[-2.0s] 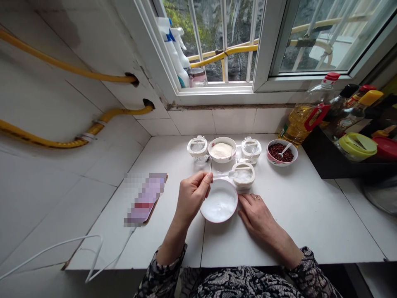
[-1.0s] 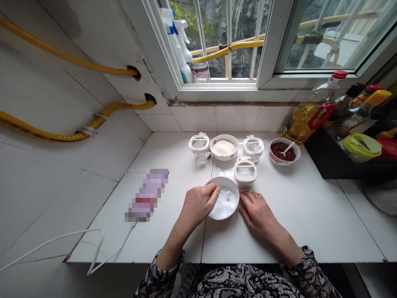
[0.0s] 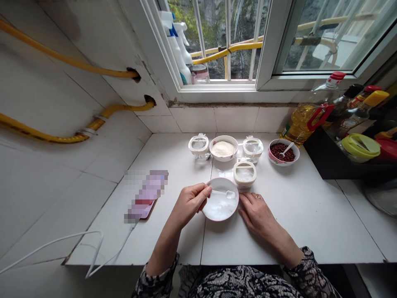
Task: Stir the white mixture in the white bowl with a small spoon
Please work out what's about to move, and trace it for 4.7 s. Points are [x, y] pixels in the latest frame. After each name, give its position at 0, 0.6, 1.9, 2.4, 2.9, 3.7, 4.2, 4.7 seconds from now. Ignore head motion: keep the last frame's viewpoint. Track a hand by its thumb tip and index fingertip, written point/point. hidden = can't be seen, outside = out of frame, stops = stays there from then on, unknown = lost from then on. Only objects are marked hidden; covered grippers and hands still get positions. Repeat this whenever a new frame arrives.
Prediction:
small white plastic spoon: [221, 193] [235, 170] [223, 195] [218, 192] [222, 177] [214, 192] [217, 201] [213, 195]
left hand: [213, 188]/[207, 202] [226, 173]/[224, 183] [216, 190]/[211, 205] [208, 187]/[203, 202] [209, 175]/[210, 188] [205, 190]/[201, 205] [209, 196]/[199, 213] [203, 192]/[198, 207]

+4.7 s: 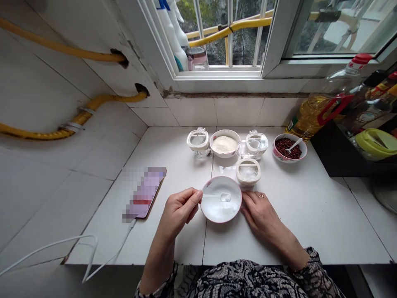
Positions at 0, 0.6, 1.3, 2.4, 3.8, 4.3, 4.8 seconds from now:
small white plastic spoon: [215, 196] [216, 193] [231, 173] [221, 199] [221, 173] [222, 176] [215, 196]
left hand: [204, 193]/[199, 208] [205, 188]/[200, 203] [217, 177]/[219, 186] [211, 193]/[204, 207] [207, 175]/[208, 185] [209, 178]/[211, 187] [207, 192]/[198, 210]
right hand: [244, 205]/[235, 192] [244, 206]/[235, 192] [245, 206]/[236, 192] [244, 206]/[235, 191] [240, 213]/[236, 202] stops

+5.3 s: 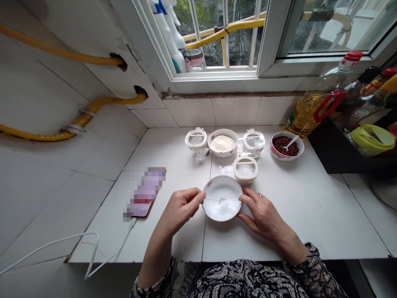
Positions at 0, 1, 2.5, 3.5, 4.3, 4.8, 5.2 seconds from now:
small white plastic spoon: [215, 200] [221, 174] [222, 175] [214, 199] [215, 195] [236, 171] [226, 172]
left hand: [206, 193]/[201, 208] [211, 176]/[212, 186] [209, 173]/[209, 185] [205, 193]/[199, 209] [206, 190]/[201, 203] [226, 175]/[226, 180] [215, 178]/[215, 181]

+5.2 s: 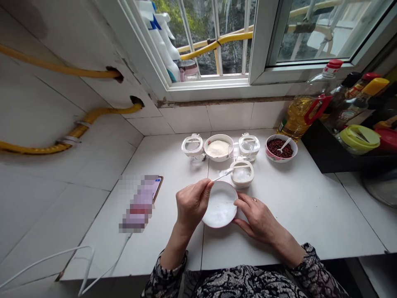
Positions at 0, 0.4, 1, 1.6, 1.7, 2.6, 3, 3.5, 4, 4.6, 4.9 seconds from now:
small white plastic spoon: [222, 176] [217, 179] [213, 204] [212, 202] [210, 201] [215, 202] [213, 198] [235, 177] [213, 197] stops
left hand: [211, 182]/[212, 186] [204, 184]/[206, 192] [205, 199]/[196, 217] [203, 197]/[196, 213] [200, 196]/[195, 212] [207, 198]/[201, 213] [204, 193]/[198, 207] [227, 182]/[226, 185] [204, 194]/[200, 209] [208, 197]/[203, 211] [205, 194]/[199, 208]

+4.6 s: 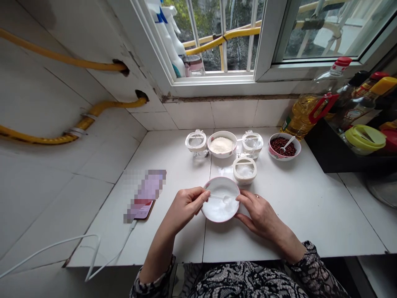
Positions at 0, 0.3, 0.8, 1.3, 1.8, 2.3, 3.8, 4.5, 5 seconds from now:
small white plastic spoon: [218, 197] [216, 195] [238, 170] [217, 187] [219, 197] [216, 190] [224, 200] [218, 191] [239, 170]
left hand: [210, 192]/[206, 206] [208, 189]/[202, 203] [228, 173]/[227, 180] [207, 185]/[205, 198] [211, 192]/[205, 206] [206, 185]/[202, 197] [217, 194]/[211, 208] [208, 185]/[202, 199] [231, 173]/[228, 178]

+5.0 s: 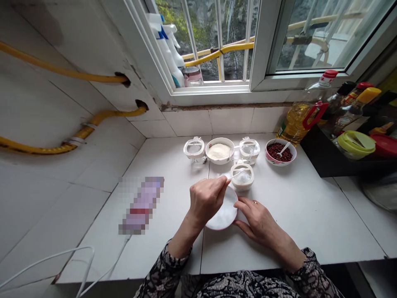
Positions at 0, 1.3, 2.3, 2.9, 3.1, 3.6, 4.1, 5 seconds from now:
small white plastic spoon: [236, 176] [215, 205] [225, 176] [218, 201] [221, 203] [217, 195] [228, 170] [217, 201]
left hand: [228, 179]/[226, 184] [210, 198]/[201, 212] [211, 180]/[213, 188] [212, 196]/[206, 211] [215, 197]/[209, 212] [208, 189]/[201, 203] [218, 172]/[218, 182] [211, 195]/[205, 210]

